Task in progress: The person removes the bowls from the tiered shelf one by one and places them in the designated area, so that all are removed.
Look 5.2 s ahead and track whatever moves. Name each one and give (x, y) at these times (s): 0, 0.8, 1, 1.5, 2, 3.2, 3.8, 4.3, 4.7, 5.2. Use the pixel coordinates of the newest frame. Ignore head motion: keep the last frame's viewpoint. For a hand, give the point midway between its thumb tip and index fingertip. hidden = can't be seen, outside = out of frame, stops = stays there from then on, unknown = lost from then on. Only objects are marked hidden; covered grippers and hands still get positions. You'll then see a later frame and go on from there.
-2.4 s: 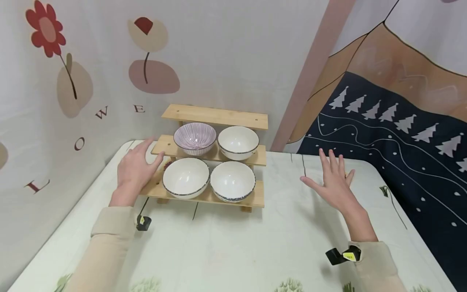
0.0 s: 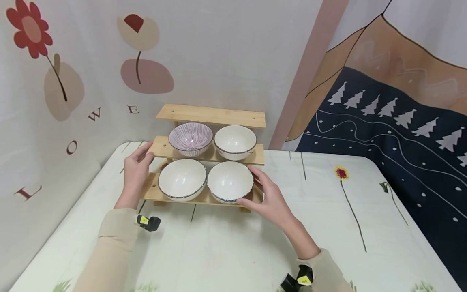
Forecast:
white bowl with blue patterned rim: (230, 182) (230, 183) (229, 184) (230, 184) (235, 186) (262, 180) (272, 172) (282, 162) (287, 156) (287, 150)
right hand: (236, 183) (232, 182) (229, 183) (228, 184) (233, 185) (261, 180) (272, 172) (283, 163) (288, 156) (286, 150)

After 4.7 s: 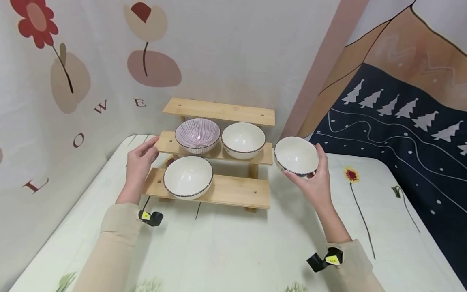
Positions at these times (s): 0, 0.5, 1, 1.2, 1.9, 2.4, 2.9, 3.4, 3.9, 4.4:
right hand: (297, 157) (296, 151) (292, 153) (292, 156) (292, 161) (293, 163) (299, 168) (298, 175) (292, 181) (288, 183)

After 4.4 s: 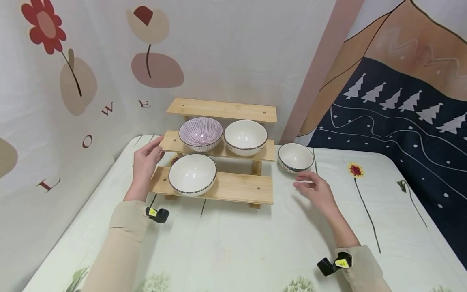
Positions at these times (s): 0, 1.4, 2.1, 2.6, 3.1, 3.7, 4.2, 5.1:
right hand: (291, 179) (274, 177) (246, 178) (226, 178) (214, 174) (205, 175) (200, 175) (195, 173)

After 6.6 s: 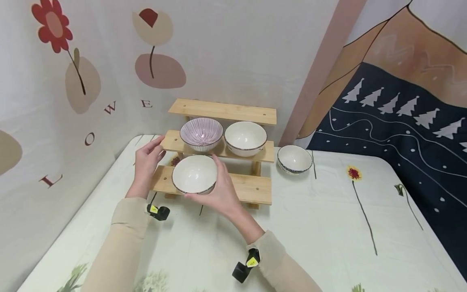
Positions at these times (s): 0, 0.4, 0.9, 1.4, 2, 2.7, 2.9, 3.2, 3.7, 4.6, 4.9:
white bowl with dark rim: (195, 175) (203, 179) (214, 183) (225, 183) (240, 183) (263, 179) (269, 179) (282, 178) (311, 172) (335, 163) (337, 162)
right hand: (194, 174) (201, 178) (212, 182) (224, 183) (240, 182) (263, 179) (270, 179) (282, 178) (310, 173) (335, 165) (337, 165)

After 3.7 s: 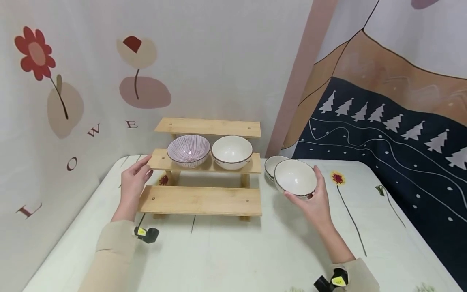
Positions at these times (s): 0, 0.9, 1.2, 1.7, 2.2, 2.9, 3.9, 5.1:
white bowl with dark rim: (296, 178) (316, 168) (318, 168) (315, 169) stops
right hand: (295, 180) (318, 170) (320, 170) (316, 172) (314, 171) (320, 168) (275, 149) (232, 149)

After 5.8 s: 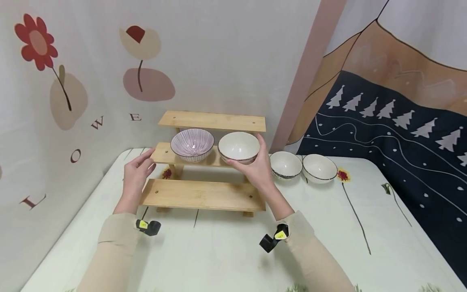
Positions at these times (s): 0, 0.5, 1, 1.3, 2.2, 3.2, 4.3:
white bowl with dark rim: (239, 148) (247, 151) (262, 158) (273, 164) (286, 174) (290, 188) (291, 196)
right hand: (237, 146) (246, 151) (263, 160) (273, 165) (286, 176) (290, 188) (293, 198)

